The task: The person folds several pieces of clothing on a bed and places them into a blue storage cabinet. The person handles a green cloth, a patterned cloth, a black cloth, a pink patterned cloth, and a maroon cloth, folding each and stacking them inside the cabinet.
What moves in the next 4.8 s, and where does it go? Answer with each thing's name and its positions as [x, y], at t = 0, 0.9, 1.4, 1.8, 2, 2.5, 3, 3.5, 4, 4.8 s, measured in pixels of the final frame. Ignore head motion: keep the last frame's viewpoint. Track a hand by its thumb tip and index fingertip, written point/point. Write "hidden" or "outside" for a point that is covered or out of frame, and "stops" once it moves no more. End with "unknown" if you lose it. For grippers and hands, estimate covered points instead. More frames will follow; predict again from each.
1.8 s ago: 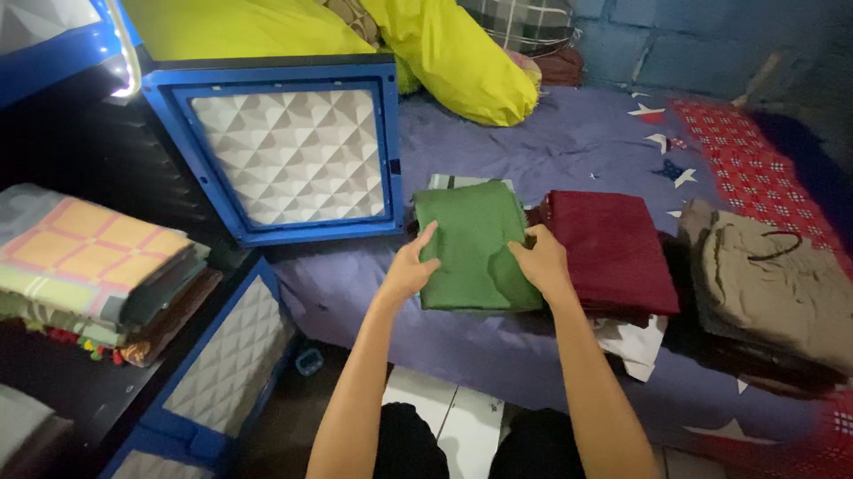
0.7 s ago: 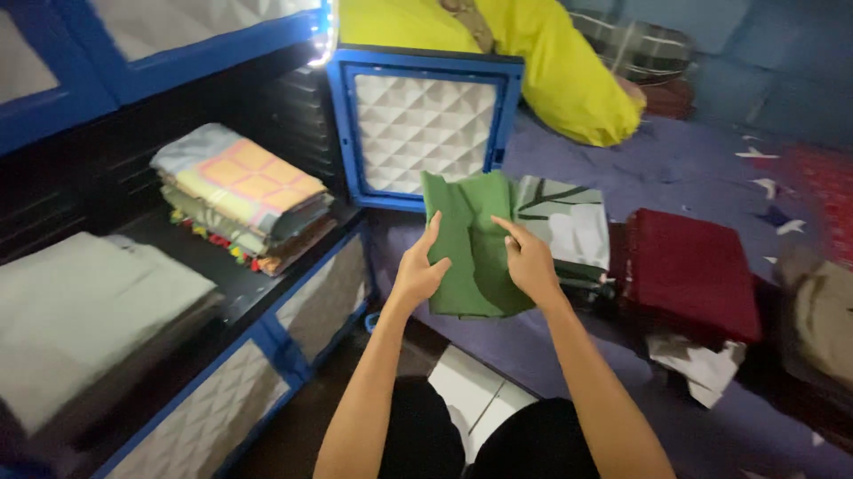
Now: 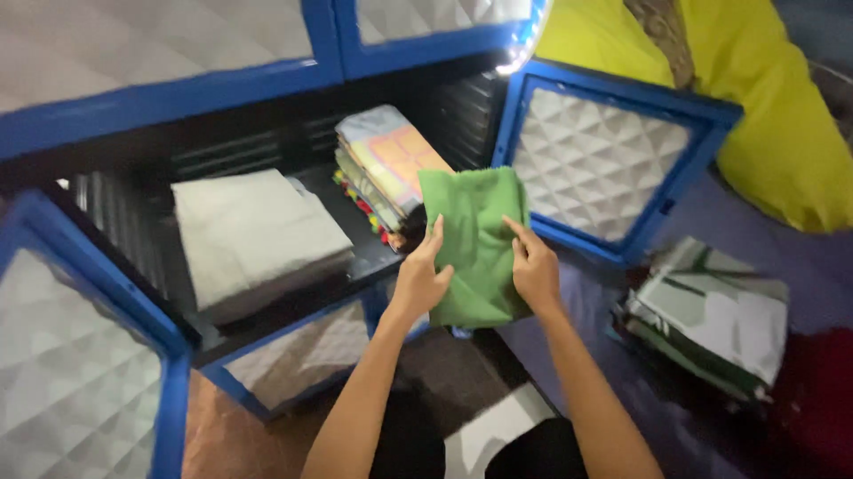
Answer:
folded green cloth: [476, 246] [423, 209] [406, 172] [408, 172] [407, 176] [404, 172] [401, 169] stops
left hand: [447, 272]/[443, 216] [400, 235]/[384, 188] [383, 179]/[366, 166] [383, 180]/[369, 160] [381, 184]/[366, 167] [383, 174]/[361, 164] [381, 182]/[362, 173] [416, 189]/[403, 171] [415, 194]/[405, 169] [420, 198]/[403, 177]
right hand: [518, 241]/[504, 219] [461, 200]/[451, 180] [436, 154]/[433, 143] [437, 157]/[426, 143] [437, 162]/[424, 153] [436, 160]/[429, 150] [435, 159]/[429, 153] [412, 174]/[405, 166] [426, 171]/[422, 161] [447, 198]/[445, 180]

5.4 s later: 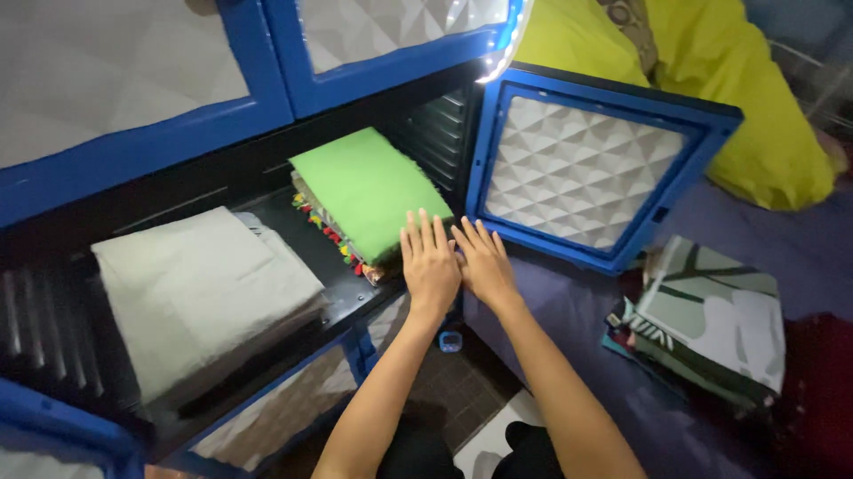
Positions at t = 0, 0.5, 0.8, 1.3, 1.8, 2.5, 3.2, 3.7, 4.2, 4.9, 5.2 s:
green, white and tan patterned cloth: [709, 317] [709, 317] [709, 317] [715, 312] [732, 314] [834, 377] [745, 324] [724, 317] stops
left hand: [454, 239]/[436, 217] [553, 285]/[561, 254] [602, 300]/[618, 273] [655, 297]/[646, 293] [661, 313]/[647, 301] [675, 307]/[675, 278] [692, 305]/[675, 280] [665, 294]/[654, 295] [647, 294]/[641, 286] [653, 313]/[647, 307] [637, 319]/[627, 313]
right hand: [456, 256]/[453, 228] [582, 294]/[577, 261] [631, 318]/[637, 280] [713, 304]/[702, 305] [787, 325]/[774, 322] outside [700, 336]/[684, 318] [710, 297]/[714, 256] [636, 345]/[663, 303] [683, 324]/[689, 323] [681, 341]/[666, 308]

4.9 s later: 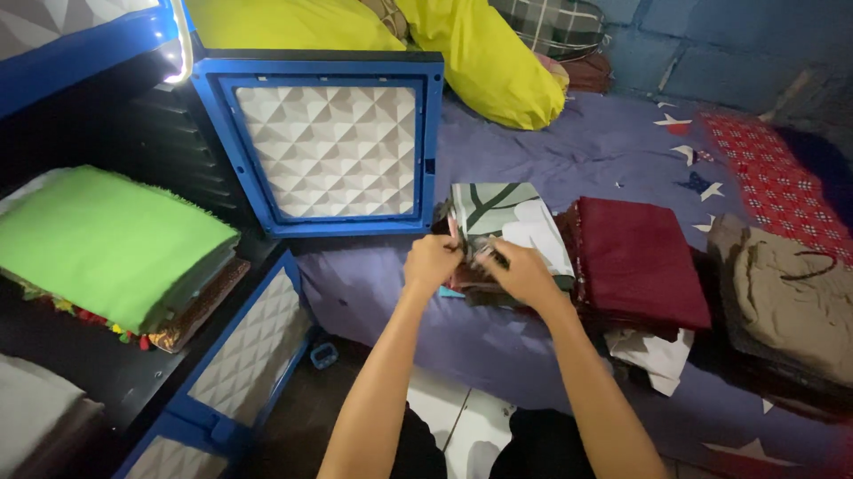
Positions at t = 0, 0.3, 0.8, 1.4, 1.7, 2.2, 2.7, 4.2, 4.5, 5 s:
green, white and tan patterned cloth: [510, 234] [510, 234] [510, 236] [529, 241] [531, 246] [538, 249] [542, 247] [479, 238] [484, 238] [488, 233]
left hand: [461, 253]/[458, 250] [455, 263]/[448, 261] [464, 266]/[459, 269] [452, 244]/[449, 245] [452, 251]/[440, 243] [460, 255]/[428, 221] [520, 296]/[533, 250] [420, 210]/[442, 226] [438, 219]/[459, 229] [534, 278]/[513, 223]
right hand: [481, 254]/[487, 250] [487, 268]/[469, 244] [518, 243]/[510, 239] [617, 230]/[608, 225] [603, 234]/[617, 232] [621, 252]/[683, 267] [637, 253]/[651, 251] [473, 222]/[480, 203] [482, 217]/[480, 214] [500, 216]/[502, 197]

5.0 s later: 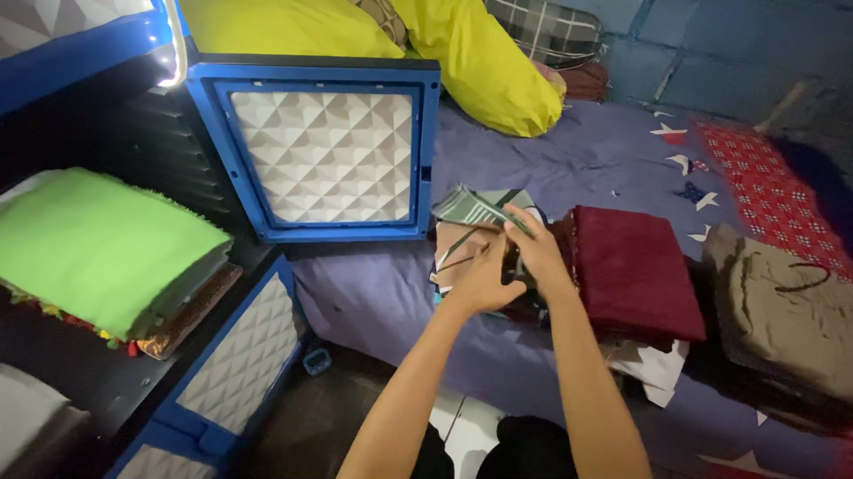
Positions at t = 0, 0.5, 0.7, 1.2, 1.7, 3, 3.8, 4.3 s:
left hand: [533, 285]/[512, 230] [472, 249]/[474, 240] [487, 243]/[481, 232] [493, 264]/[488, 237] [479, 253]/[473, 231] [443, 245]/[444, 238] [459, 246]/[440, 221] [483, 257]/[482, 232]
right hand: [499, 223]/[502, 204] [490, 229]/[474, 219] [511, 223]/[492, 201] [517, 238]/[515, 214] [516, 247]/[522, 229] [539, 241]/[543, 240] [545, 255]/[554, 239] [506, 239]/[525, 228]

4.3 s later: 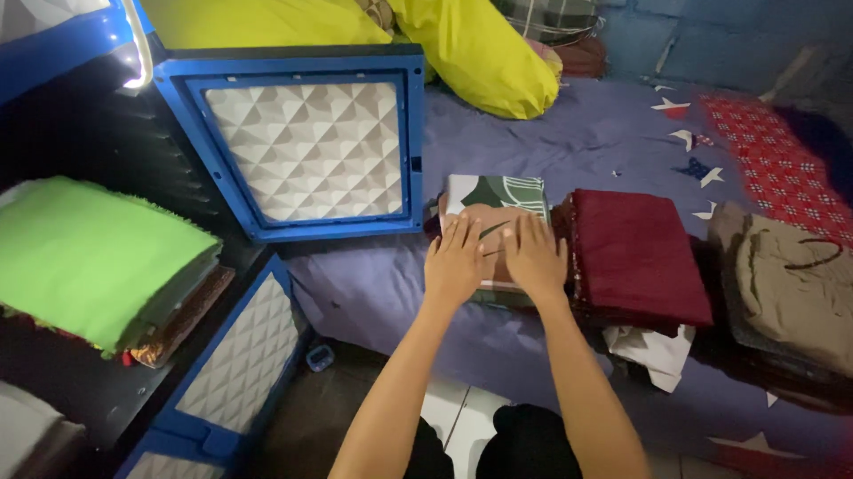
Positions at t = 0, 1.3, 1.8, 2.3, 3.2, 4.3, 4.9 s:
green, white and tan patterned cloth: [494, 236] [498, 236] [498, 238] [500, 236] [463, 261] [192, 294] outside
left hand: [480, 248]/[478, 222] [465, 239]/[461, 228] [463, 244]/[440, 229] [471, 254]/[475, 215] [436, 276]/[424, 225] [180, 354]/[134, 282] outside
right hand: [504, 228]/[523, 216] [538, 243]/[562, 236] [543, 245]/[559, 242] [553, 246]/[559, 235] [501, 274]/[490, 233] [256, 288]/[217, 252] [31, 393]/outside

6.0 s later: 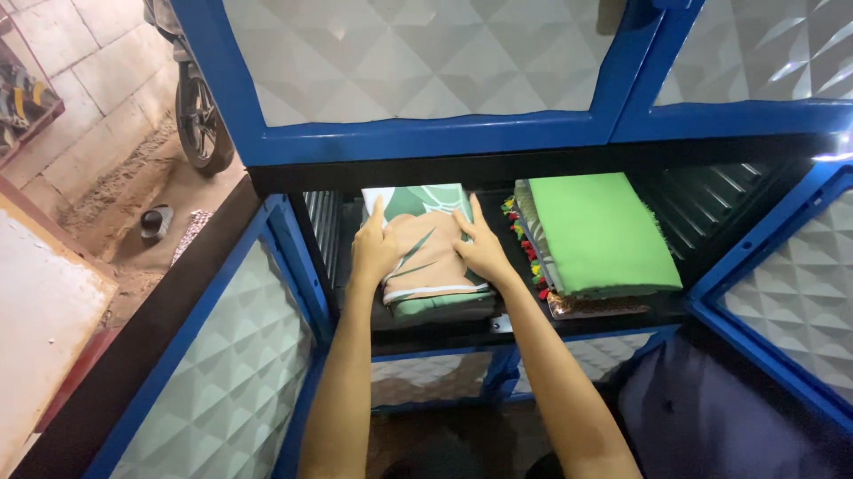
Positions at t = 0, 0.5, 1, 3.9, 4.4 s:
left hand: [386, 232]/[383, 198] [389, 243]/[383, 218] [397, 260]/[391, 241] outside outside
right hand: [455, 247]/[455, 210] [459, 252]/[458, 230] [465, 264]/[463, 246] outside outside

